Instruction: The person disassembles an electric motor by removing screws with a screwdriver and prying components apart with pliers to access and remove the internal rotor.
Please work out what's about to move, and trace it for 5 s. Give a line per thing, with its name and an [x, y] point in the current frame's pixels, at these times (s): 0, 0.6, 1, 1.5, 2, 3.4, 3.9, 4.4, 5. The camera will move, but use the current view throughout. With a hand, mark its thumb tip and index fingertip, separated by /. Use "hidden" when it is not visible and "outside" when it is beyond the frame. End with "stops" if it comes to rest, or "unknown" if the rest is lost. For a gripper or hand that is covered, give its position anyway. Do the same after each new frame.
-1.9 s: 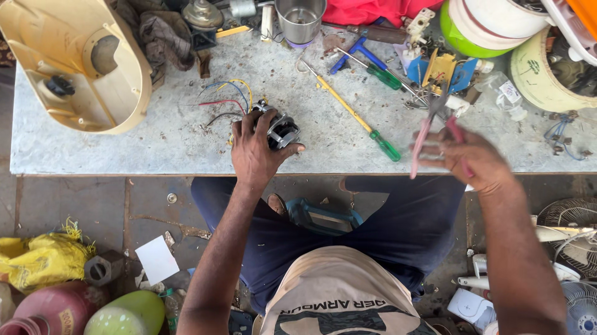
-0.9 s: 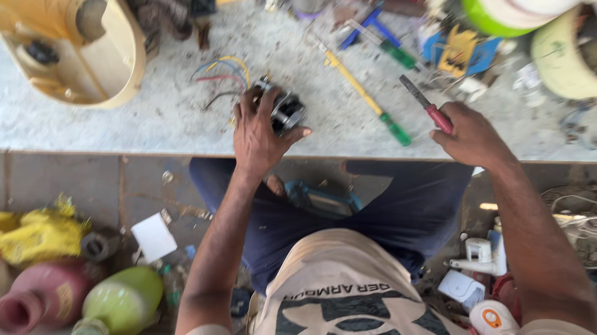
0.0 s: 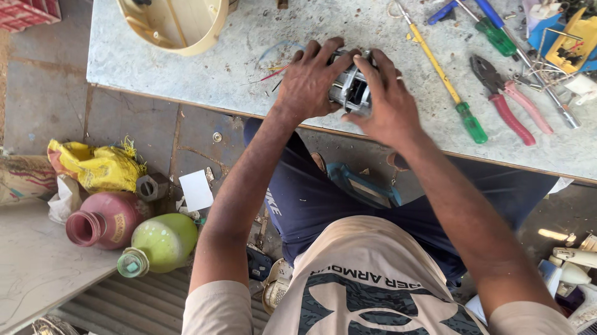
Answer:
motor stator with colored wires: [331, 78] [338, 75] [332, 68] [324, 66] stops
rotor with metal end bracket: [356, 88] [405, 86] [434, 83] [437, 89] [388, 78] [391, 78] [397, 64] [394, 62] [402, 65]
left hand: [333, 105]/[354, 52] [334, 97]/[340, 44] [331, 101]/[331, 38] [379, 123]/[358, 57] [403, 108]/[377, 63] [390, 114]/[390, 83] [404, 96]/[396, 48] [410, 94]/[395, 55] [400, 92]/[394, 51]
right hand: [346, 123]/[360, 60] [404, 115]/[411, 65] [423, 116]/[459, 58] [439, 122]/[452, 69] [371, 134]/[413, 84] [403, 135]/[422, 107] [403, 138]/[423, 114] [401, 133]/[418, 109] [414, 138]/[430, 114]

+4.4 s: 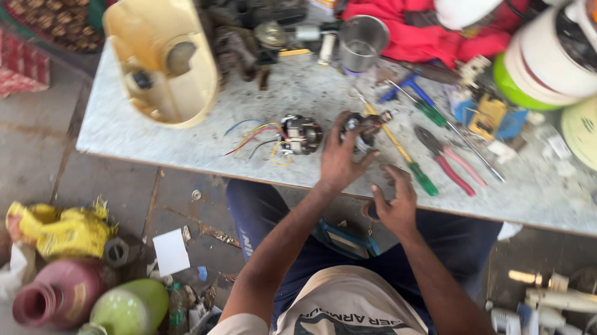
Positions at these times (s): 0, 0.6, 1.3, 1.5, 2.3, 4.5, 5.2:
rotor with metal end bracket: [362, 129] [369, 132] [366, 133] [365, 136] [366, 140] stops
left hand: [377, 154]/[362, 124] [369, 152]/[361, 122] [365, 153]/[363, 123] [371, 154]/[363, 125] [366, 153]/[362, 130] [369, 159]/[359, 132] [355, 155]/[357, 137]
right hand: [374, 186]/[385, 166] [385, 190]/[396, 170] [459, 170]/[483, 157] [494, 164]/[515, 153] outside unknown

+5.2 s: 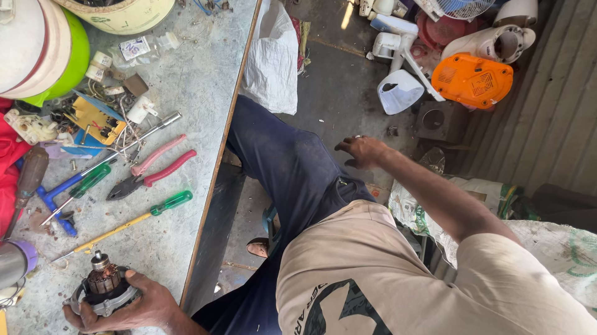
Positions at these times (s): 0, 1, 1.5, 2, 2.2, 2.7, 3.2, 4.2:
rotor with metal end bracket: [104, 285] [49, 331] [44, 329] outside outside outside outside outside
small metal ring part: hidden hidden hidden hidden [51, 192] [53, 277] [64, 273] [94, 268]
left hand: [131, 279]/[83, 326] [122, 273]/[83, 301] [122, 269]/[79, 299] [113, 263]/[60, 299] [112, 264]/[55, 301] [112, 258]/[60, 289] [111, 256]/[60, 292] [111, 253]/[56, 296]

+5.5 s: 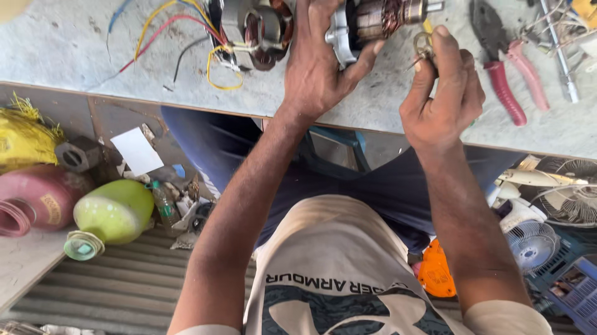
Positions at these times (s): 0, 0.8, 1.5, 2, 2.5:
motor stator with colored wires: [255, 30] [255, 30] [255, 30] [255, 30] [267, 31]
rotor with metal end bracket: [368, 19] [374, 27] [401, 18] [459, 48] [459, 48]
small metal ring part: [424, 48] [401, 45] [437, 116] [426, 119] [386, 114]
left hand: [378, 46]/outside [382, 55]/outside [402, 57]/outside [333, 68]/[265, 5] [293, 55]/outside
right hand: [423, 57]/[445, 33] [404, 48]/[417, 23] [430, 120]/[458, 100] [424, 125]/[440, 103] [384, 118]/[396, 96]

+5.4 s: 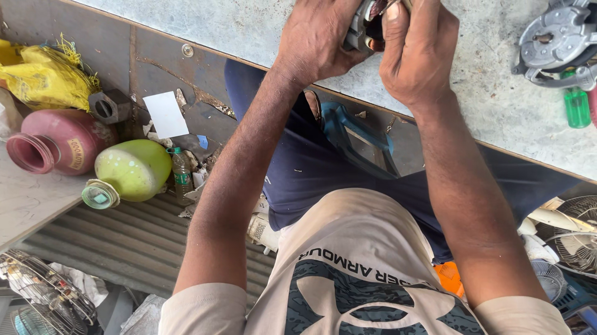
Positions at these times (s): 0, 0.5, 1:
small metal ring part: [392, 5] [395, 19] [399, 32]
right hand: [394, 2]/outside [402, 24]/outside [396, 33]/[400, 1]

